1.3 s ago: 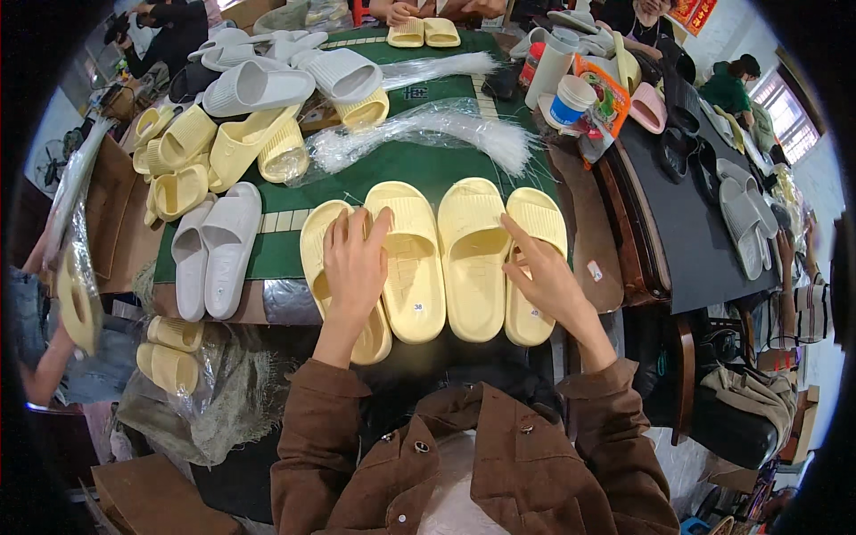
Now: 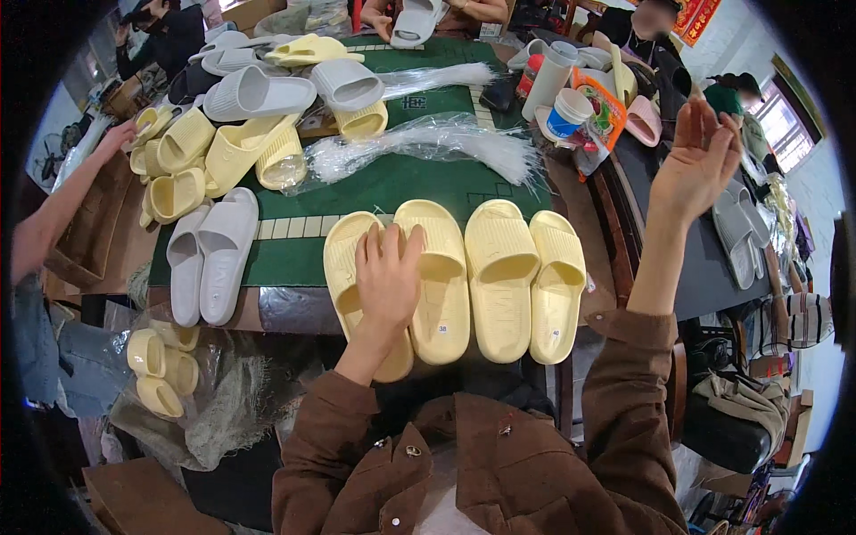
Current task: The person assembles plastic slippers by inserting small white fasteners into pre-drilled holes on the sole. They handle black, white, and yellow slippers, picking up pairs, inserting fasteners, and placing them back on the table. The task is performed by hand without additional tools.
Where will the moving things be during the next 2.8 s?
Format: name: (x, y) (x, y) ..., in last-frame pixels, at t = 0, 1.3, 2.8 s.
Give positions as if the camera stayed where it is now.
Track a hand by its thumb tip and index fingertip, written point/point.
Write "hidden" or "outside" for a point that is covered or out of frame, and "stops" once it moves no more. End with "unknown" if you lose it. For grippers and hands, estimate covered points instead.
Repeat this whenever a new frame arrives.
white plastic fastener: (698, 96) (697, 255) hidden
left hand: (405, 262)/(417, 227) (510, 334)/(536, 302) (420, 279)/(392, 281)
right hand: (728, 131)/(721, 113) (666, 272)/(627, 253) (450, 248)/(427, 233)

